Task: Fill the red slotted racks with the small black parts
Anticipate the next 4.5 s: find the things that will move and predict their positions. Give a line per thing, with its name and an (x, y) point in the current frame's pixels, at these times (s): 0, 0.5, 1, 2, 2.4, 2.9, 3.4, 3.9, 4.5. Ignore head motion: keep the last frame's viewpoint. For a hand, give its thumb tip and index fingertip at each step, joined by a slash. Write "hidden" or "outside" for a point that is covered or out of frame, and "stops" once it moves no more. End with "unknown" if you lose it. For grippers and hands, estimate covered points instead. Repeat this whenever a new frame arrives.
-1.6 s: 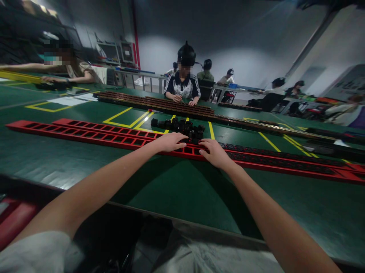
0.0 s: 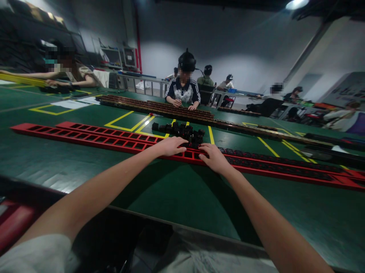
left hand: (187, 148)/(188, 141) (187, 148)/(189, 142) (187, 148)/(188, 142) (187, 148)/(188, 142) (187, 148)/(188, 142) (186, 148)/(188, 142) (186, 148)/(189, 142) (189, 156)/(195, 153) (190, 150)/(197, 146)
right hand: (200, 154)/(197, 149) (201, 152)/(200, 145) (198, 147)/(200, 142) (195, 145)/(195, 141) (199, 141)/(200, 135) (197, 143)/(199, 142) (201, 144)/(199, 137) (200, 145)/(198, 139) (199, 147)/(198, 143)

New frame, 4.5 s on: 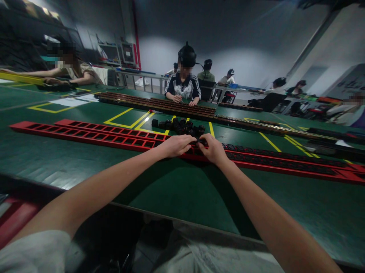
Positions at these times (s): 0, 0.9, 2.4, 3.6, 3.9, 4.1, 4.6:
small black part: (197, 142) (195, 142) (194, 145) stops
left hand: (190, 146)/(198, 142) (191, 147)/(192, 144) (190, 153)/(195, 145) (191, 155)/(192, 148) (191, 150)/(190, 151) stops
right hand: (199, 143)/(198, 140) (197, 142)/(195, 138) (198, 142)/(195, 139) (197, 143)/(194, 143) (196, 144)/(193, 145) (196, 144)/(193, 145) (195, 144)/(193, 139)

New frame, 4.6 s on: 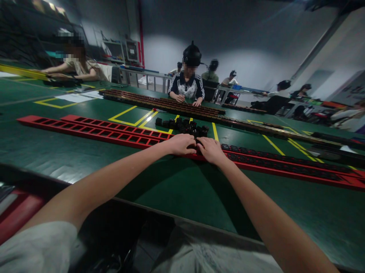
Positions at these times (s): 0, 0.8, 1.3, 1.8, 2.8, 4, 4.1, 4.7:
small black part: hidden hidden hidden hidden (191, 133) (191, 139) stops
left hand: (195, 152)/(194, 148) (196, 151)/(194, 148) (194, 143)/(190, 140) (191, 140)/(187, 140) (186, 134)/(190, 130) (188, 144)/(196, 135) (188, 144)/(197, 135) (192, 145)/(197, 134)
right hand: (198, 144)/(196, 139) (197, 139)/(200, 143) (197, 139)/(198, 141) (196, 139)/(199, 144) (198, 139)/(198, 134) (199, 143)/(196, 140) (199, 142)/(196, 140) (198, 143)/(199, 146)

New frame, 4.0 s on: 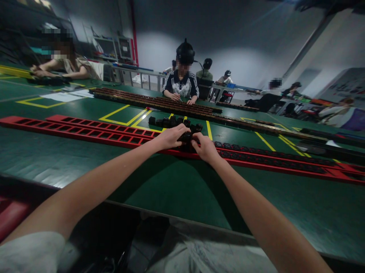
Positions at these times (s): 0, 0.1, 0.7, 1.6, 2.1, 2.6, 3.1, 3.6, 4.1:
small black part: (186, 137) (188, 138) (188, 139) (190, 141) (196, 144) stops
left hand: (183, 142)/(191, 133) (183, 142)/(191, 133) (187, 143)/(192, 132) (186, 143)/(182, 141) (188, 156)/(191, 154) (192, 149)/(190, 150) stops
right hand: (193, 141)/(191, 138) (193, 140)/(191, 138) (193, 141)/(194, 144) (195, 143)/(198, 140) (200, 146)/(193, 145) (199, 147)/(192, 142) (198, 152)/(197, 148) (198, 152)/(201, 149) (196, 146)/(197, 151)

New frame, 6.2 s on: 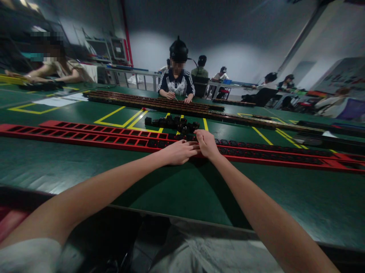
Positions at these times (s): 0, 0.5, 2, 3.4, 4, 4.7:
small black part: hidden hidden (194, 129) (195, 131) (196, 131) (201, 134)
right hand: (198, 131)/(192, 134) (199, 133)/(198, 136) (219, 122)/(206, 129) (192, 131)/(194, 127) (195, 131)/(197, 133) (199, 136)/(196, 130)

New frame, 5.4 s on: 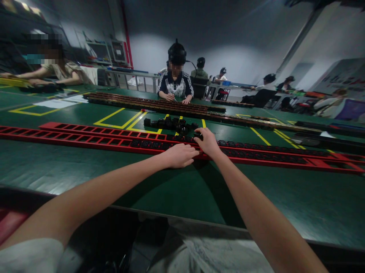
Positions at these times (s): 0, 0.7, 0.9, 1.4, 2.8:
small black part: (198, 136) (198, 134) (199, 133) (223, 135) (222, 139)
right hand: (195, 137)/(193, 132) (198, 137)/(194, 128) (198, 135)/(195, 125) (218, 134)/(219, 129) (168, 128)/(172, 120)

